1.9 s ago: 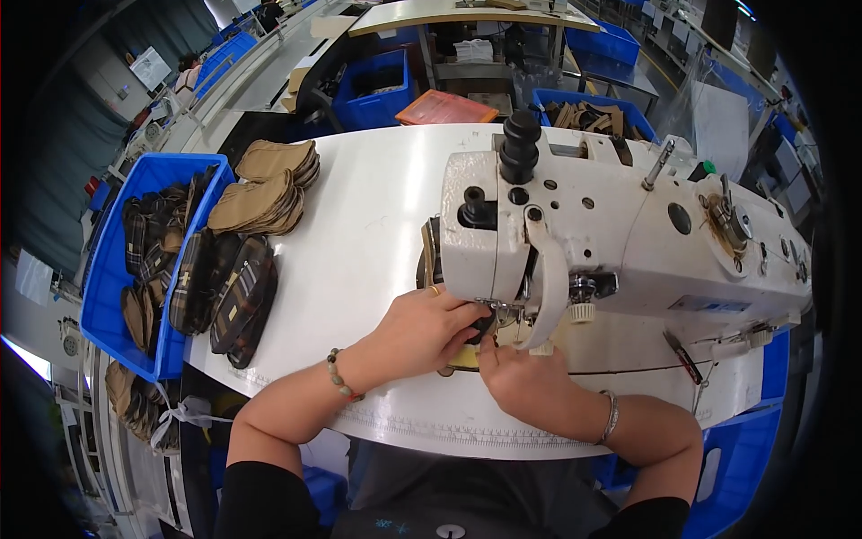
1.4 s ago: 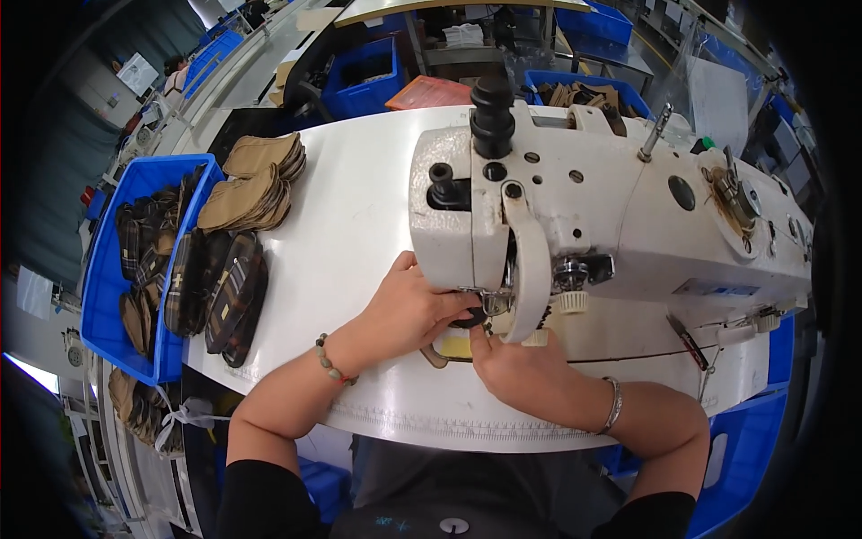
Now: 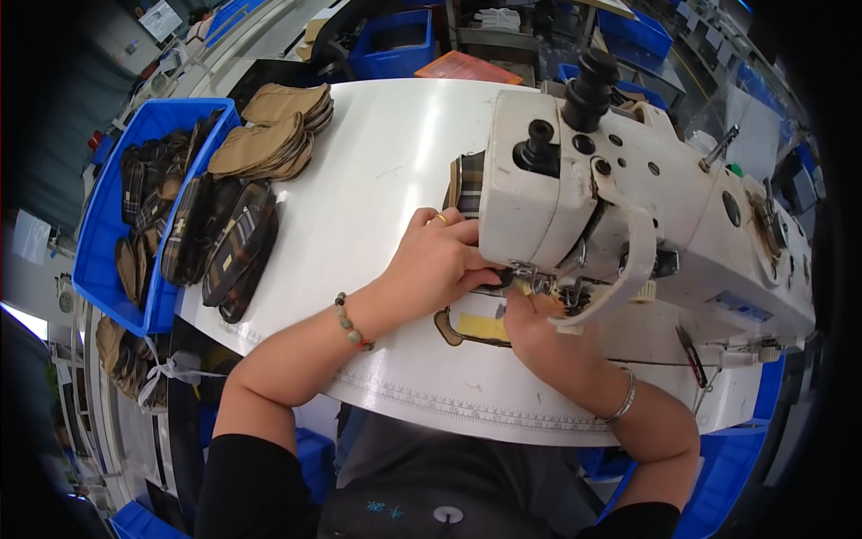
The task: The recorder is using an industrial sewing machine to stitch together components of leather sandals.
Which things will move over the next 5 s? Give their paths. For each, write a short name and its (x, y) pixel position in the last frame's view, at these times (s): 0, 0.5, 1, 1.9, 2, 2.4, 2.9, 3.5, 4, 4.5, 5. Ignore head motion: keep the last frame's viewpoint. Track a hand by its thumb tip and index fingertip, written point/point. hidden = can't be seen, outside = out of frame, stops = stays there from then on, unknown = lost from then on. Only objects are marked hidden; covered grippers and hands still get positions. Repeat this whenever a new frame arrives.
plaid fabric piece with tan lining: (469, 199) (469, 197) (462, 201) (427, 218) (425, 218) (415, 222) (415, 233) (414, 243) (409, 256) (455, 278) (460, 283)
left hand: (492, 283)/(500, 267) (492, 281)/(500, 265) (496, 278)/(502, 260) (497, 273)/(500, 252) (496, 272)/(501, 251) (490, 274)/(497, 251) (486, 287)/(495, 271) (466, 314)/(490, 294) (485, 303)/(498, 282) (431, 275)/(443, 261) (424, 277)/(453, 266)
right hand: (520, 312)/(514, 291) (525, 310)/(513, 288) (543, 299)/(524, 283) (513, 326)/(502, 298) (512, 327)/(501, 298) (509, 329)/(496, 296) (512, 333)/(501, 307) (513, 338)/(510, 324) (522, 329)/(522, 322) (509, 301)/(504, 286) (498, 313)/(493, 291)

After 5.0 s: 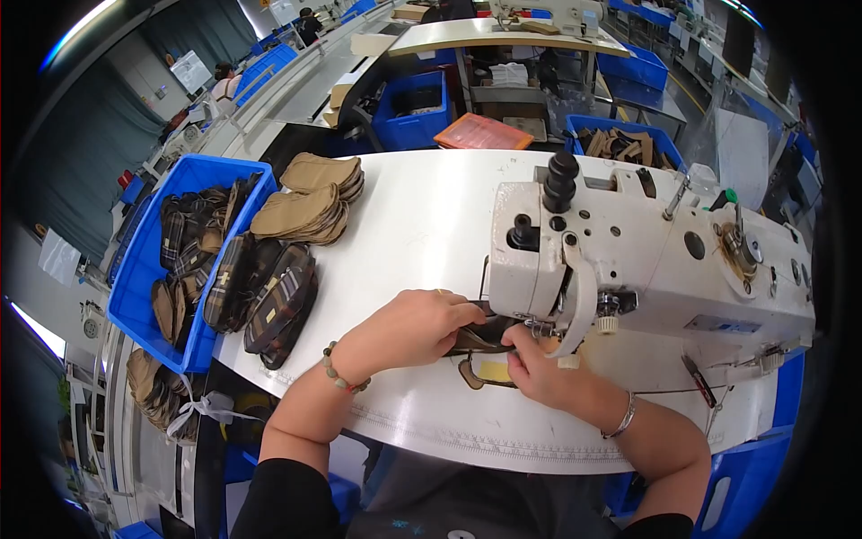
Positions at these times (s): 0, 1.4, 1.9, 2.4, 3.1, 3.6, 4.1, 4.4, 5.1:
plaid fabric piece with tan lining: (478, 334) (422, 328) (467, 359) (467, 358) (479, 357) (452, 344) (482, 354) (471, 361) (458, 379)
left hand: (446, 330)/(472, 320) (437, 276)/(437, 270) (477, 341)/(492, 340) (480, 329)/(505, 329) (490, 346)/(510, 334) (487, 358)/(510, 340) (495, 350)/(508, 333) (492, 344)/(503, 334) (492, 348)/(498, 335)
right hand: (514, 360)/(509, 340) (484, 356)/(496, 354) (490, 374)/(498, 368) (509, 375)/(511, 363) (520, 379)/(517, 363) (517, 385)/(510, 364) (522, 376)/(521, 366) (522, 377)/(524, 378) (526, 372)/(523, 362)

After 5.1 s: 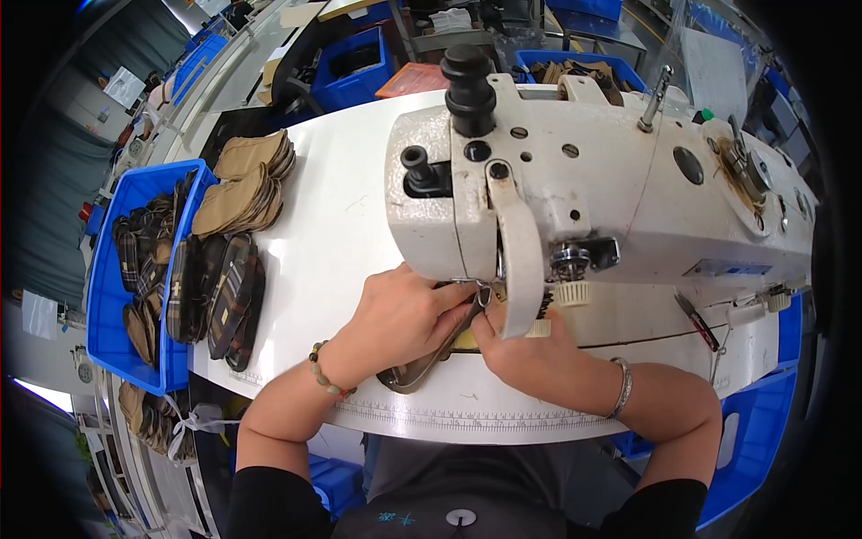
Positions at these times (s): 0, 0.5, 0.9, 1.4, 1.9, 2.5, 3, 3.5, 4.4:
plaid fabric piece with tan lining: (424, 350) (427, 351) (427, 358) (432, 357) (434, 359) (443, 359) (446, 339) (452, 340) (459, 308)
left hand: (455, 311)/(460, 295) (442, 310)/(463, 288) (448, 315)/(471, 294) (449, 314)/(467, 293) (460, 316)/(472, 298) (461, 321)/(465, 306) (455, 339)/(465, 325) (463, 348)/(474, 335) (465, 364)/(491, 329)
right hand: (499, 332)/(494, 322) (488, 341)/(483, 331) (482, 349)/(473, 333) (485, 342)/(482, 330) (479, 379)/(475, 346) (485, 367)/(485, 344) (479, 374)/(479, 351) (485, 387)/(489, 368) (488, 361)/(487, 337)

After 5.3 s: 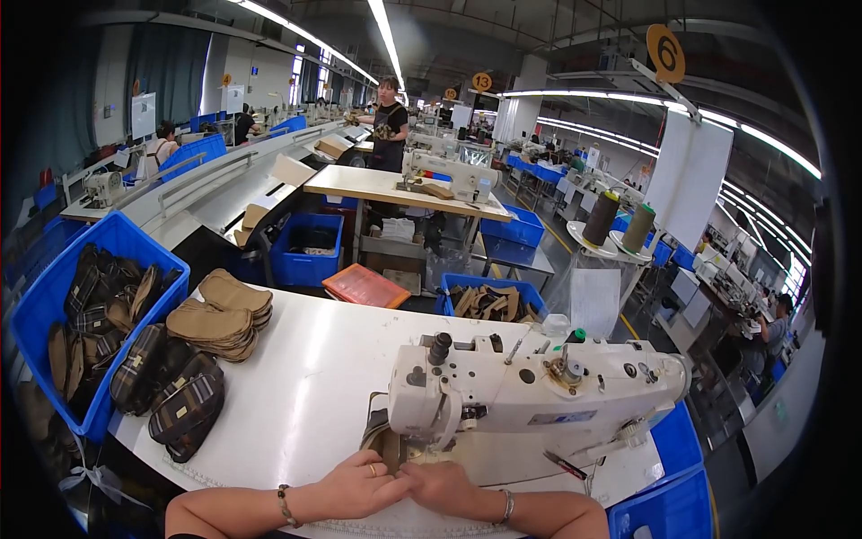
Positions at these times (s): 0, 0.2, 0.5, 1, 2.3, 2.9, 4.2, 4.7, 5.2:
left hand: (395, 492)/(413, 480) (396, 490)/(405, 480) (390, 477)/(399, 468) (390, 488)/(401, 480) (388, 468)/(389, 468) (377, 481)/(394, 474) (380, 485)/(396, 477) (379, 481)/(394, 470) (382, 491)/(393, 482)
right hand: (403, 481)/(406, 474) (402, 498)/(403, 492) (403, 495)/(409, 494) (399, 496)/(404, 496) (396, 503)/(405, 503) (401, 498)/(410, 498) (400, 508)/(405, 503) (406, 495)/(408, 486) (403, 517)/(401, 507)

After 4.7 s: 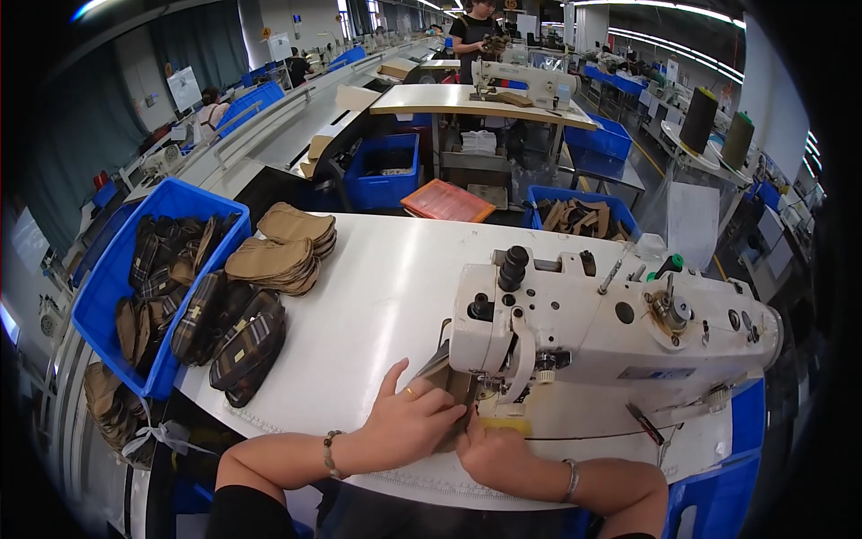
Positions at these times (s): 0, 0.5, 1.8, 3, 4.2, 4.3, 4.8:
right hand: (471, 441)/(475, 431) (463, 467)/(463, 455) (473, 453)/(471, 437) (466, 445)/(472, 436) (467, 458)/(466, 451) stops

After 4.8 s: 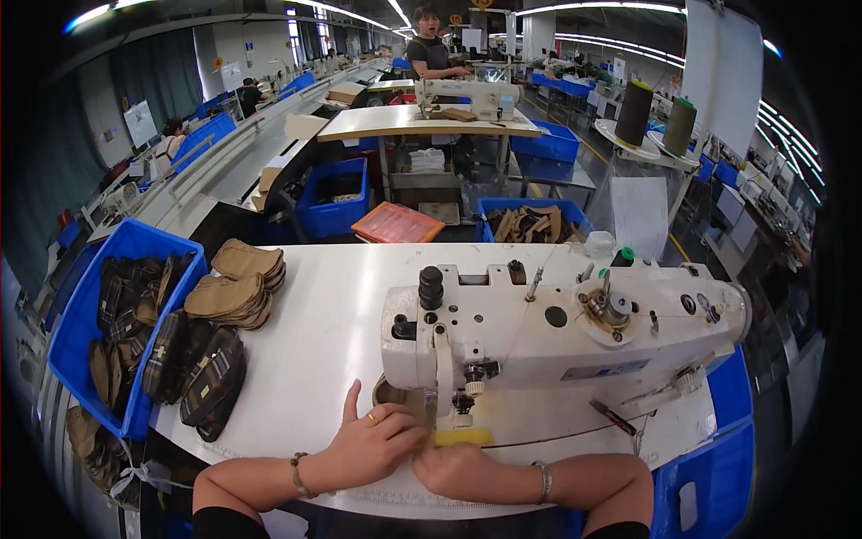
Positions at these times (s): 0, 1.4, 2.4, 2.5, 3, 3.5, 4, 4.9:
plaid fabric piece with tan lining: (400, 402) (403, 396) (401, 397) (401, 397) (399, 387) (393, 376) (387, 378) (392, 385)
left hand: (405, 447)/(418, 438) (418, 434)/(425, 428) (405, 422)/(421, 412) (406, 423)/(422, 413) (411, 425)/(425, 414) (409, 425)/(422, 416) stops
right hand: (433, 467)/(433, 461) (436, 456)/(429, 443) (434, 444)/(433, 433) (434, 444)/(430, 431) (433, 451)/(432, 443) stops

